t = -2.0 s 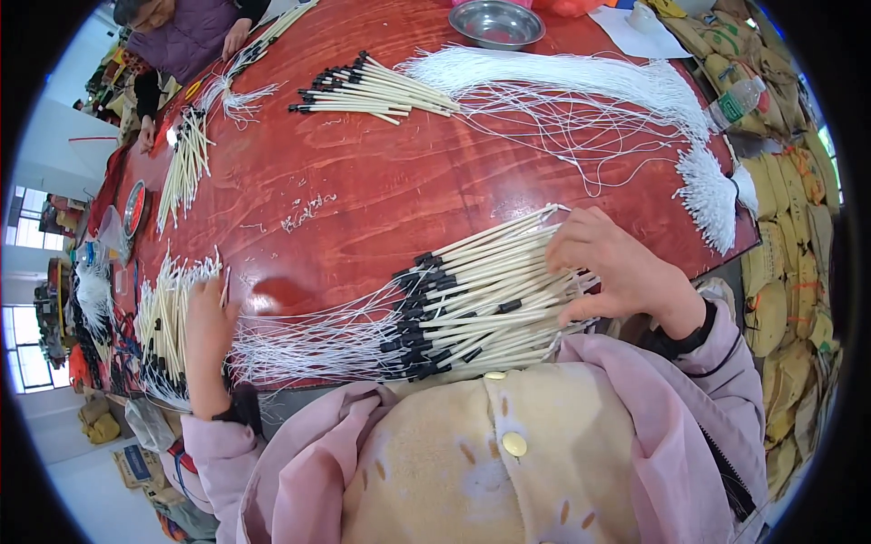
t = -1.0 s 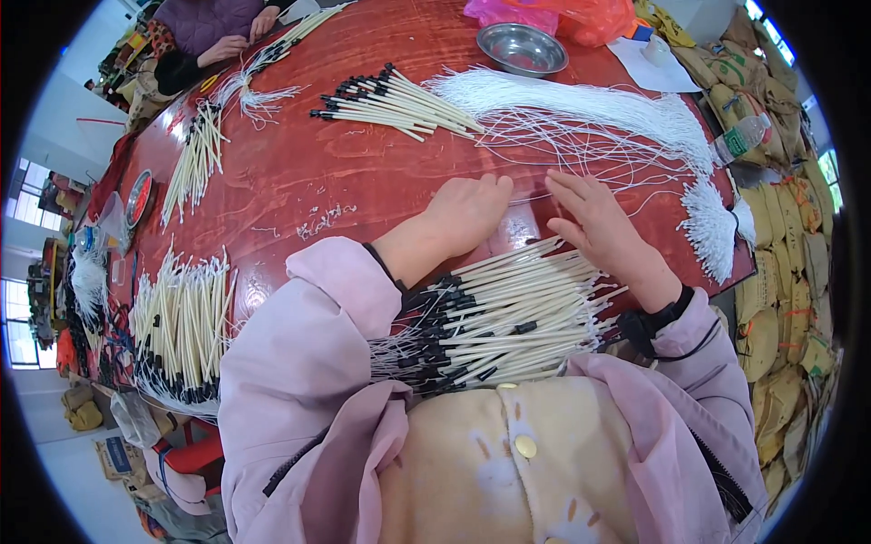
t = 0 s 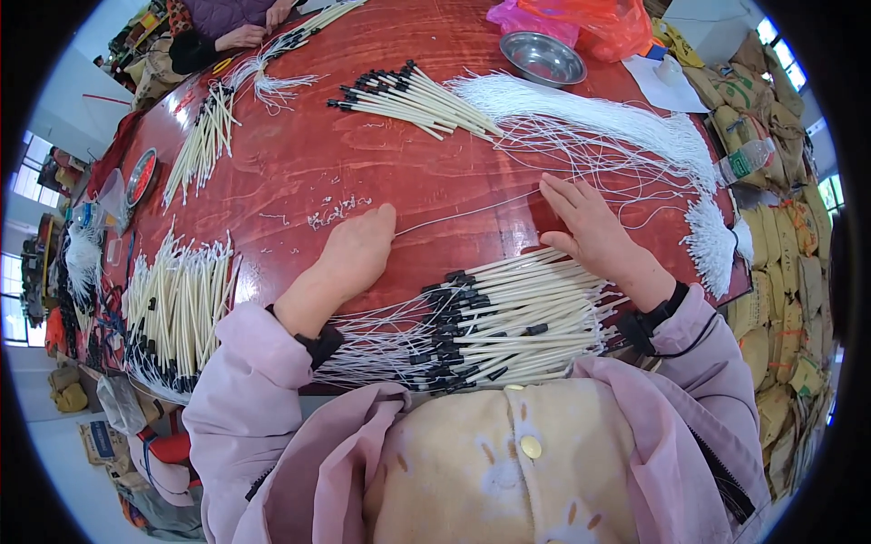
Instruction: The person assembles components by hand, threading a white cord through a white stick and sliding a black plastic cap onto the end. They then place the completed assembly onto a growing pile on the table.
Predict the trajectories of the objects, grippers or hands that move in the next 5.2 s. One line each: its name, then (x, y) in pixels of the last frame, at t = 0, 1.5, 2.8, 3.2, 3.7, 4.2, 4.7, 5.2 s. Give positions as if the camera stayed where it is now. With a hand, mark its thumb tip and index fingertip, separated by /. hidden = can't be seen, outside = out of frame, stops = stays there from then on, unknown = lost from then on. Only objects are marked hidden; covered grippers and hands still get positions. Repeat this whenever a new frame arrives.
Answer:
white cord: (510, 200) (492, 206) (503, 205) (492, 212) (345, 265) (377, 308) hidden hidden
white stick with black cap: hidden (345, 184) (412, 226) (414, 223) (468, 252) (515, 260) hidden hidden
white cord: hidden hidden hidden hidden hidden hidden (554, 190) (506, 196)
left hand: (383, 235)/(383, 226) (374, 181)/(381, 171) (474, 217)/(475, 215) (340, 240)/(334, 239) (237, 245)/(233, 239) (412, 191)/(407, 175) (466, 206)/(468, 200) (394, 237)/(394, 228)
right hand: (545, 238)/(544, 186) (527, 247)/(534, 193) (506, 251)/(498, 195) (489, 224)/(478, 187) (543, 242)/(544, 240) (581, 309)/(580, 263) (564, 255)/(557, 203) (531, 237)/(530, 184)

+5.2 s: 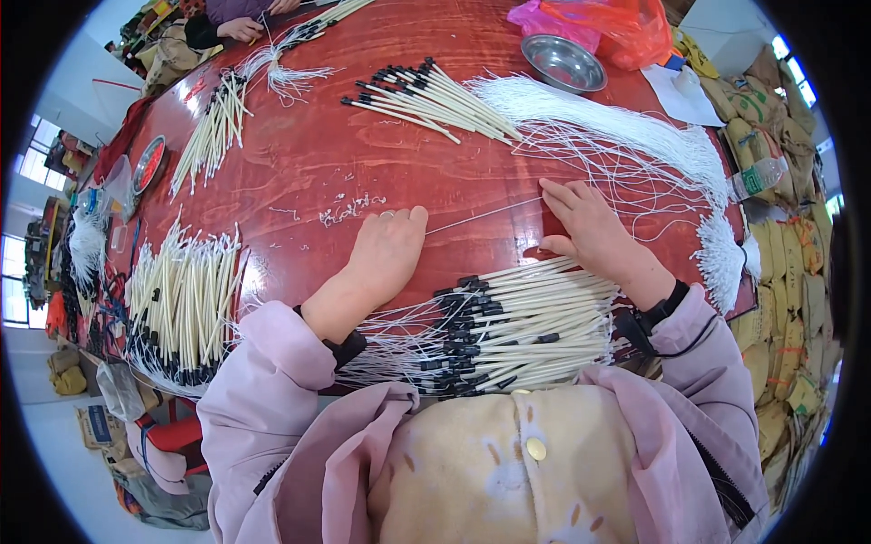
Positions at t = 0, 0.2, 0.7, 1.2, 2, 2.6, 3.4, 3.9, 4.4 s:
white cord: (524, 203) (522, 206) (518, 209) (517, 205) (511, 206) (512, 210) (523, 217) (360, 274) (390, 311)
white stick with black cap: hidden hidden (396, 116) (371, 147) (310, 292) (328, 266) (451, 220) (502, 277) hidden
left hand: (409, 238)/(410, 228) (408, 227)/(400, 209) (431, 127)/(435, 121) (410, 138)/(411, 132) (354, 269)/(353, 259) (376, 248)/(375, 240) (377, 238)/(360, 230) (198, 254)/(196, 259) (415, 177)/(408, 160)
right hand: (547, 244)/(549, 191) (549, 246)/(552, 196) (545, 248)/(552, 196) (541, 239)/(548, 194) (538, 238)/(548, 193) (539, 245)/(548, 194) (521, 230)/(516, 211) (590, 278)/(597, 275) (595, 318)/(601, 284)

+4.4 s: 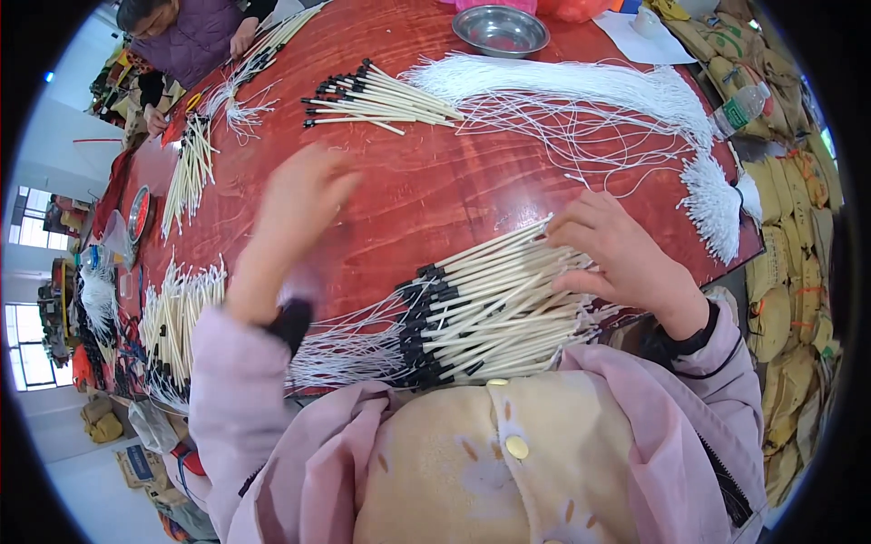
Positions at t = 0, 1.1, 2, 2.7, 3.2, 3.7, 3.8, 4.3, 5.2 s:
white cord: hidden (460, 188) (462, 197) (464, 195) (458, 196) (457, 197) (456, 196) (462, 191) (459, 207)
white stick with black cap: hidden hidden hidden (290, 214) (269, 281) (269, 278) (270, 277) (364, 234) (364, 213)
left hand: (350, 183)/(343, 168) (346, 266)/(347, 263) (361, 149)/(352, 138) (324, 202)/(326, 192) (293, 267)/(294, 258) (294, 265)/(296, 257) (295, 265)/(297, 256) (398, 223)/(395, 218) (359, 220)/(353, 203)
right hand: (560, 292)/(561, 253) (503, 211)/(486, 152) (508, 226)/(506, 170) (503, 218)/(506, 170) (502, 218)/(503, 168) (500, 221)/(502, 169) (500, 220)/(502, 169) (494, 236)/(490, 177) (464, 223)/(454, 189)

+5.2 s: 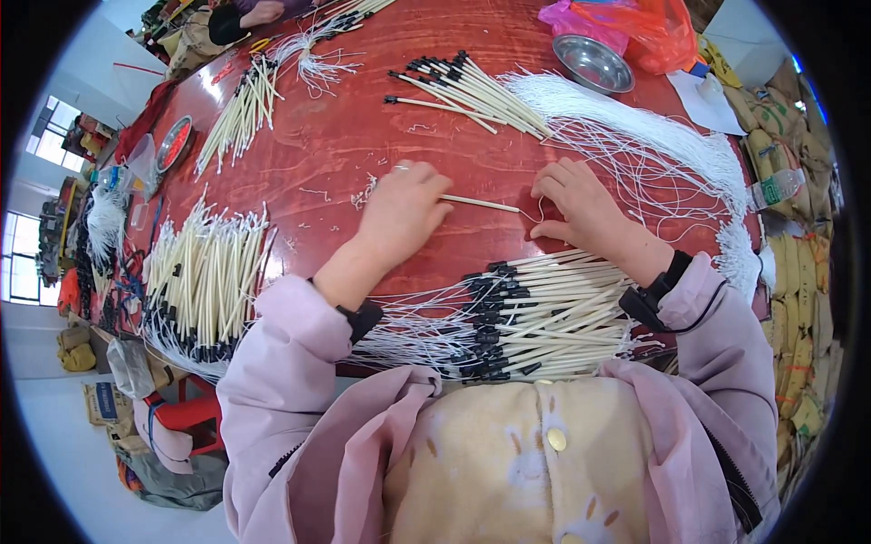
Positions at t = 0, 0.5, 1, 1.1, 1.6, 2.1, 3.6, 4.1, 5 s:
white cord: (539, 218) (539, 189) (540, 187) (540, 189) (541, 205) (519, 222) hidden hidden hidden
white stick with black cap: (449, 197) (453, 215) (455, 217) (455, 218) (460, 217) (462, 219) hidden hidden hidden
white cord: hidden hidden hidden hidden hidden hidden (580, 154) (579, 145) (584, 184)
left hand: (442, 203)/(441, 185) (480, 218)/(481, 211) (482, 216)/(482, 211) (487, 215)/(488, 210) (415, 218)/(401, 199) (351, 203)/(348, 203) (544, 157)/(541, 151) (547, 156)/(544, 150) (583, 150)/(573, 144)
right hand: (539, 233)/(540, 199) (539, 224)/(547, 206) (551, 255)/(540, 214) (548, 260)/(535, 215) (543, 230)/(532, 181) (528, 222)/(532, 219) (605, 253)/(607, 216) (583, 177)/(584, 152) (587, 194)/(592, 195)

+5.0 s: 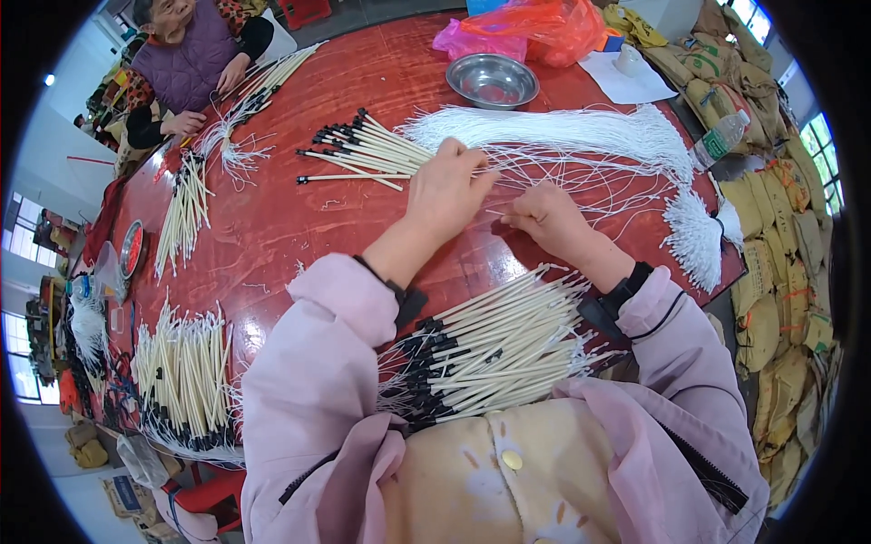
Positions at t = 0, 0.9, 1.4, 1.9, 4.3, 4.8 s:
white cord: (501, 214) (465, 242) (464, 242) (470, 239) (451, 249) (461, 234)
white stick with black cap: hidden hidden hidden hidden (354, 283) (383, 273)
left hand: (491, 180)/(481, 175) (356, 297)/(348, 304) (339, 265)/(324, 261) (397, 171)/(395, 165) (389, 273)/(392, 269) (362, 282)/(347, 269)
right hand: (506, 222)/(512, 222) (506, 271)/(499, 222) (512, 267)/(512, 222) (509, 265)/(510, 222) (488, 279)/(484, 236) (475, 260)/(463, 217)

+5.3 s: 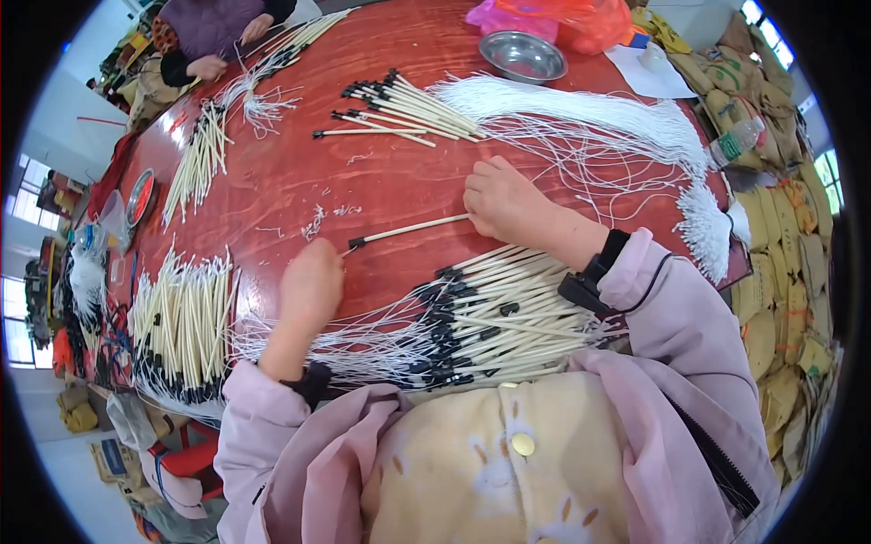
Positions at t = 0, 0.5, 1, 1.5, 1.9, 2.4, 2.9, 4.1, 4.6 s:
white cord: (470, 215) (333, 349) hidden hidden hidden hidden hidden hidden hidden
white stick with black cap: (412, 227) (506, 320) hidden hidden hidden hidden hidden hidden hidden
white cord: hidden hidden (536, 129) (528, 191) (494, 206) (477, 214) (479, 218) stops
left hand: (330, 259)/(322, 258) (207, 319)/(198, 313) (497, 136)/(495, 124) (443, 187)/(437, 182) (379, 230)/(372, 225) (344, 232)/(335, 236) (394, 167)/(380, 163) (345, 238)/(336, 228) (416, 125)/(418, 120)
right hand: (478, 209)/(479, 205) (571, 322)/(574, 305) (559, 272)/(560, 236) (554, 231)/(547, 186) (526, 246)/(518, 193) (527, 258)/(528, 204) (529, 260)/(533, 205) (537, 255)/(532, 206) (538, 251)/(532, 208)

